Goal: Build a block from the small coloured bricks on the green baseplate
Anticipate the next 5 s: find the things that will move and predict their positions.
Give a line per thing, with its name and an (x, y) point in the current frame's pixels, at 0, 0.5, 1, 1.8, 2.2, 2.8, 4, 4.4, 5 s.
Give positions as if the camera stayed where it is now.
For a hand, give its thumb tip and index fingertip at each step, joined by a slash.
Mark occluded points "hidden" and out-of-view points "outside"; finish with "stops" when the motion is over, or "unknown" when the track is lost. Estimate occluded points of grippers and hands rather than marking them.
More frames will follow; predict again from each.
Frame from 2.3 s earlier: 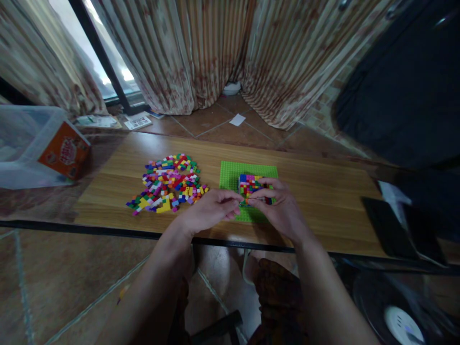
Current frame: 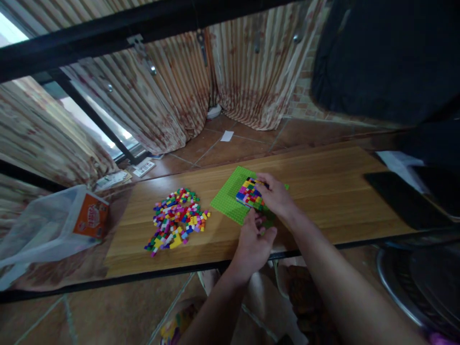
small yellow brick: hidden hidden hidden (173, 224) (182, 221) (197, 222) (205, 213) (254, 196) (256, 205)
small yellow brick: hidden hidden hidden hidden hidden hidden (194, 213) (205, 212) (230, 210)
small white brick: hidden hidden hidden hidden (170, 219) (182, 220) hidden hidden hidden
left hand: (273, 228)/(265, 213) (231, 217)/(237, 216) (122, 235)/(114, 238) (152, 224)/(154, 220) (182, 219)/(183, 218) (194, 219)/(194, 218) (201, 217)/(200, 213) (212, 214)/(212, 210) (233, 214)/(237, 211)
right hand: (256, 185)/(253, 177) (236, 196)/(231, 195) (188, 245)/(182, 247) (175, 225)/(173, 225) (183, 215)/(185, 215) (194, 213)/(195, 216) (203, 217)/(200, 217) (255, 199)/(252, 197) (259, 204)/(256, 205)

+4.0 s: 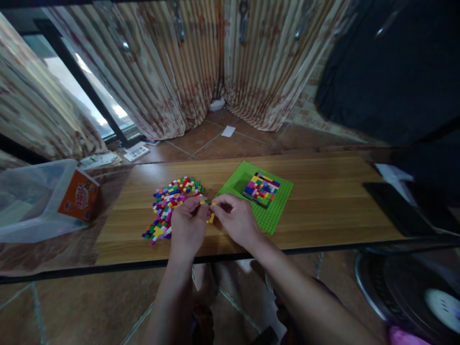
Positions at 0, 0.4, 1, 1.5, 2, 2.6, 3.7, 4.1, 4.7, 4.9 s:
small yellow brick: (214, 203) (267, 191) (266, 200) (265, 197) hidden hidden hidden hidden hidden hidden
small yellow brick: (203, 202) (214, 201) (238, 203) (256, 206) (254, 205) hidden (256, 211) (254, 206) hidden hidden
left hand: (209, 207)/(210, 202) (221, 205)/(222, 201) (242, 207)/(245, 204) (258, 210)/(266, 208) (254, 209)/(262, 207) (252, 209)/(260, 206) (262, 195)/(261, 208) (257, 195)/(257, 204) stops
right hand: (213, 206)/(208, 206) (268, 193)/(263, 191) (268, 200)/(266, 200) (267, 197)/(265, 196) (266, 192)/(273, 190) (263, 194)/(272, 191) (262, 202)/(258, 206) (270, 197)/(269, 196) (277, 195)/(272, 191) (271, 199)/(269, 197)

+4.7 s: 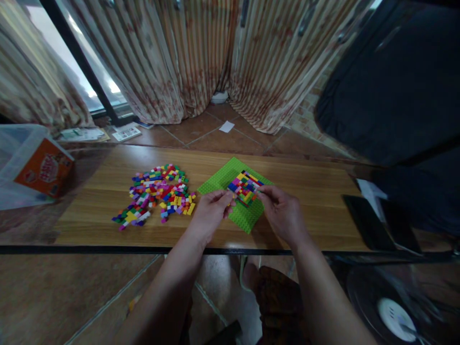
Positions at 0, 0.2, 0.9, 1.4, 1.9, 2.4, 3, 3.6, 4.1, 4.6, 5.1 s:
small white brick: hidden hidden hidden hidden hidden hidden (233, 205) (242, 200) (241, 202) (254, 194) (255, 200)
left hand: (237, 194)/(236, 201) (236, 194)/(236, 202) (235, 193)/(234, 201) (235, 192)/(234, 201) (235, 193)/(235, 201) (231, 193)/(233, 199) (237, 197)/(234, 198) (244, 200)/(242, 208) (242, 199)/(240, 211) (240, 197)/(238, 205) (239, 196)/(237, 205)
right hand: (259, 195)/(255, 191) (253, 198)/(251, 197) (249, 199)/(248, 197) (251, 198)/(250, 199) (251, 198)/(253, 199) (258, 193)/(259, 196) (237, 205)/(232, 206) (245, 201)/(241, 202) (242, 204)/(238, 205) (256, 197)/(251, 192) (256, 201)/(254, 201)

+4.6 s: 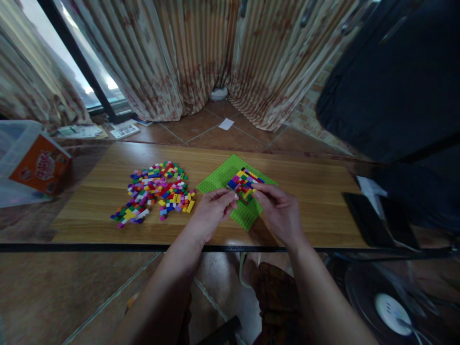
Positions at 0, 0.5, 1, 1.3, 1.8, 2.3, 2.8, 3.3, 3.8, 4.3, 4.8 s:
small white brick: hidden hidden hidden hidden (235, 197) (238, 198) (241, 201) (241, 201) (242, 200) (253, 197) (250, 197)
right hand: (255, 194)/(251, 189) (256, 198)/(254, 198) (252, 198)/(253, 199) (251, 198)/(253, 201) (255, 197)/(258, 202) (240, 202)/(237, 198) (241, 201)/(237, 200) (241, 202)/(238, 203) (243, 202)/(238, 202) (253, 197)/(252, 197) (249, 197)/(250, 196)

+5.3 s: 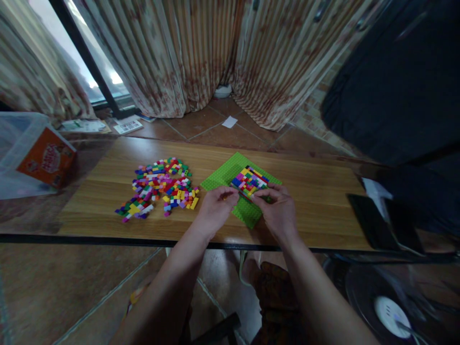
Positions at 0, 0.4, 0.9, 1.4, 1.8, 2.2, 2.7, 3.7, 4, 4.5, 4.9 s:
left hand: (240, 195)/(241, 197) (241, 196)/(243, 198) (240, 186)/(242, 194) (243, 182)/(248, 193) (249, 187)/(251, 199) (243, 195)/(243, 200) (237, 194)/(234, 187) (241, 197)/(238, 183) (241, 199)/(239, 183) (241, 199)/(239, 183) (243, 204)/(241, 198)
right hand: (253, 195)/(254, 195) (252, 195)/(256, 197) (260, 191)/(264, 195) (240, 205)/(233, 203) (243, 206)/(237, 207) (268, 193)/(264, 195) (259, 197)/(256, 199) (256, 196)/(253, 201) (254, 197)/(252, 202) (271, 184)/(265, 189) (273, 187)/(267, 189)

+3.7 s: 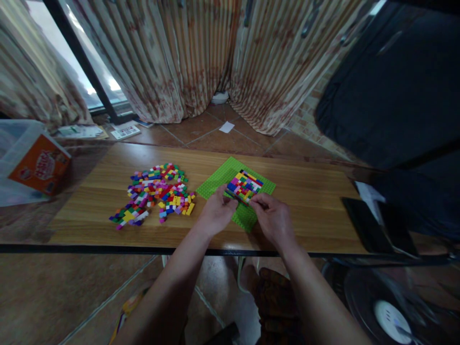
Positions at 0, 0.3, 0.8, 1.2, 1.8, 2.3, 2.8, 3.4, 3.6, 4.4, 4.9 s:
green baseplate with multicoloured brick block: (236, 192) (236, 192) (240, 192) (241, 196) (240, 197) (240, 196) (226, 207) stops
long yellow brick: (190, 209) (190, 209) (190, 209) (190, 209) (190, 209) (190, 209) (190, 209) (190, 208) (190, 208) (203, 187) (225, 179)
left hand: (237, 202)/(234, 188) (237, 204)/(236, 188) (237, 205)/(235, 188) (239, 209)/(237, 203) (240, 209)/(242, 201) (241, 209)/(243, 204) (239, 209)/(244, 199) (217, 209)/(221, 207) (193, 208)/(193, 206) (202, 191)/(201, 189) (218, 183)/(225, 181)
right hand: (251, 202)/(249, 206) (250, 202)/(248, 207) (266, 190)/(260, 194) (268, 192)/(262, 193) (261, 205)/(263, 193) (259, 205)/(264, 193) (270, 190)/(267, 186) (241, 195)/(246, 186) (238, 195)/(242, 187) (243, 191)/(242, 185) (249, 186)/(248, 181)

